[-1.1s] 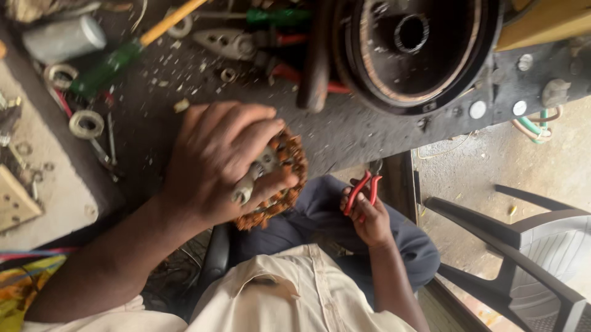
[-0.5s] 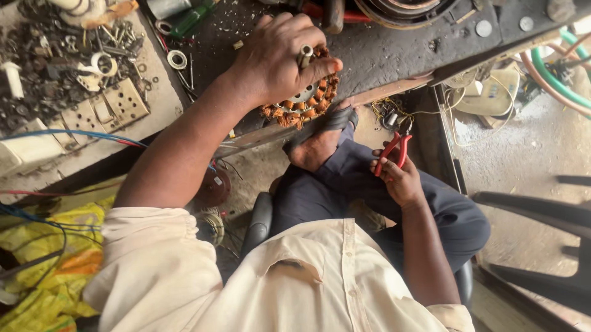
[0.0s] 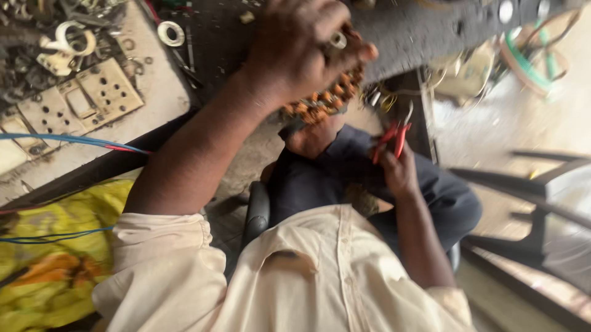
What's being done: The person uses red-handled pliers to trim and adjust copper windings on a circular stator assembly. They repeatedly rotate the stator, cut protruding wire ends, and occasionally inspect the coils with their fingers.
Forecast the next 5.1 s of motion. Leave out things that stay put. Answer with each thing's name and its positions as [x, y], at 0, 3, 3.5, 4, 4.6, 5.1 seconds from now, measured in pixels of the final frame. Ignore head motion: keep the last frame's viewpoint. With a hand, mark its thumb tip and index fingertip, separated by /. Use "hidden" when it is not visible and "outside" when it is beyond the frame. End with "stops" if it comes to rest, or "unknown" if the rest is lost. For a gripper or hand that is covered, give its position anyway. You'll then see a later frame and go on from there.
copper-wound stator: [320, 76] hidden hidden [307, 68] [311, 72] [308, 73]
red-handled cutting pliers: [395, 136] [365, 136] [357, 138] [350, 140] [351, 140] [359, 145]
right hand: [382, 150]/[382, 138] [370, 149]/[369, 152] [354, 164]/[346, 150] [338, 157]/[332, 139] [338, 153]/[334, 140] [360, 166]/[355, 158]

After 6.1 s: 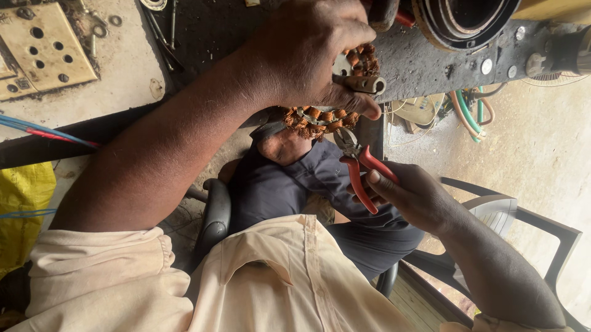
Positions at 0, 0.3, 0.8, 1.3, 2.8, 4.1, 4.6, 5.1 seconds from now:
red-handled cutting pliers: [360, 162] [361, 163] [348, 164] [335, 164] [333, 164] [346, 163] [334, 160] [329, 155]
left hand: [366, 121]/[367, 37] [364, 120]/[368, 38] [360, 129]/[366, 46] [360, 129]/[364, 45] [366, 113]/[350, 41] [364, 132]/[375, 26] [366, 129]/[372, 25] [372, 104]/[365, 15]
right hand: [374, 176]/[364, 181] [376, 175]/[364, 182] [348, 184]/[340, 193] [329, 188]/[319, 180] [320, 179]/[317, 170] [357, 176]/[339, 172] [315, 181]/[311, 172] [311, 156]/[314, 142]

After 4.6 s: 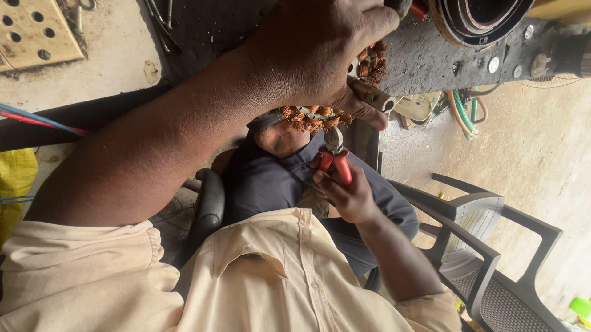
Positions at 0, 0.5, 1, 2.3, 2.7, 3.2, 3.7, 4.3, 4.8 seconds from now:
copper-wound stator: [334, 81] [330, 72] [329, 65] [337, 65] [340, 75] [346, 82] [339, 73] [331, 69] [331, 69]
red-handled cutting pliers: [336, 155] [331, 149] [336, 138] [339, 140] [298, 163] [352, 166] [349, 172] [348, 158] [347, 157]
left hand: [377, 126]/[393, 14] [386, 99]/[384, 3] [380, 78]/outside [392, 76]/[360, 14] [398, 72]/[363, 29] [399, 95]/[364, 23] [392, 85]/[363, 32] [389, 89]/[370, 33] [391, 90]/[370, 40]
right hand: [316, 176]/[312, 166] [313, 149]/[316, 135] [318, 133]/[326, 120] [321, 131]/[327, 125] [295, 154]/[306, 137] [337, 188]/[346, 174] [348, 202]/[341, 174] [346, 188]/[341, 157] [347, 187]/[338, 158]

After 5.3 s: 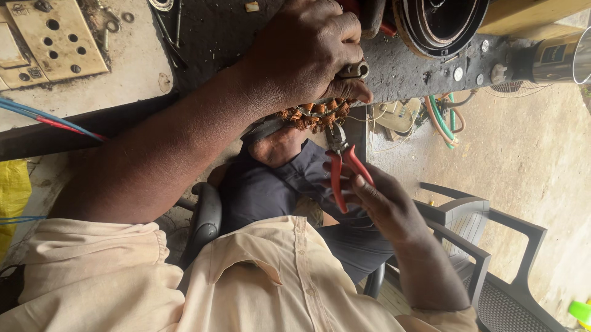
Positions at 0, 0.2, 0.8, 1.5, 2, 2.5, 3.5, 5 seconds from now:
copper-wound stator: [312, 88] [312, 88] [314, 88] [314, 85] [317, 82] [322, 75] [308, 111] [319, 80]
red-handled cutting pliers: [344, 161] [343, 161] [321, 156] [321, 147] [315, 145] [312, 142] [368, 161] [364, 164]
left hand: [367, 105]/[346, 60] [364, 107]/[347, 60] [365, 100]/[347, 62] [366, 94]/[349, 47] [362, 92]/[350, 46] [369, 68]/[353, 33] [323, 108]/[312, 73] [341, 78]/[327, 58]
right hand: [358, 180]/[341, 157] [358, 173]/[339, 160] [307, 183]/[300, 171] [305, 144]/[311, 131] [298, 158]/[295, 147] [295, 141]/[304, 122] [366, 174]/[374, 166] [365, 176]/[376, 164]

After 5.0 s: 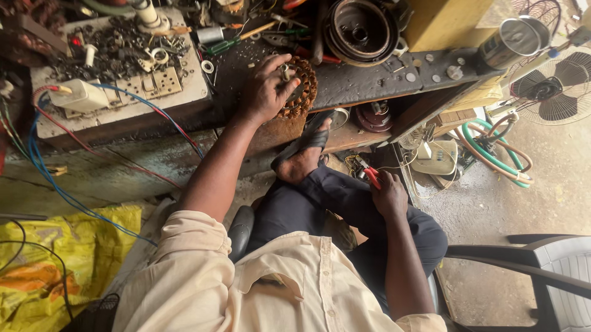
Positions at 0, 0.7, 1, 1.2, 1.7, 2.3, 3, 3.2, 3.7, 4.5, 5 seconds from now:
copper-wound stator: [289, 88] [294, 82] [297, 81] [298, 82] [296, 82] [293, 82] [296, 83] [295, 83] [294, 82] [291, 76] [290, 74]
red-handled cutting pliers: [368, 172] [365, 164] [366, 164] [366, 165] [366, 168] [364, 169] [364, 171] [363, 171] [366, 170] [298, 120] [299, 113]
right hand: [372, 183]/[379, 171] [365, 174]/[374, 163] [366, 172]/[375, 160] [365, 173]/[376, 160] [364, 175]/[376, 162] [365, 177]/[375, 165] [363, 180]/[371, 170] [364, 180]/[372, 169] [367, 179]/[379, 164] [310, 111]/[308, 94] [303, 111]/[306, 89]

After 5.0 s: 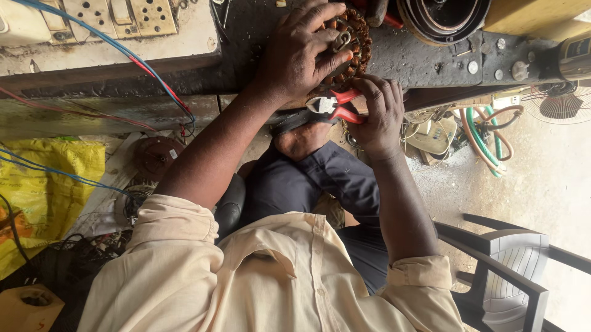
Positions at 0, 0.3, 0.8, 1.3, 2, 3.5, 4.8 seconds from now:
red-handled cutting pliers: [335, 106] [333, 102] [329, 107] [321, 104] [320, 102] [323, 155] [338, 162]
right hand: [340, 103]/[355, 77] [340, 102]/[356, 77] [338, 103]/[347, 81] [317, 110]/[345, 80] [325, 104]/[351, 80] [310, 147]/[317, 133] [312, 155]/[316, 143]

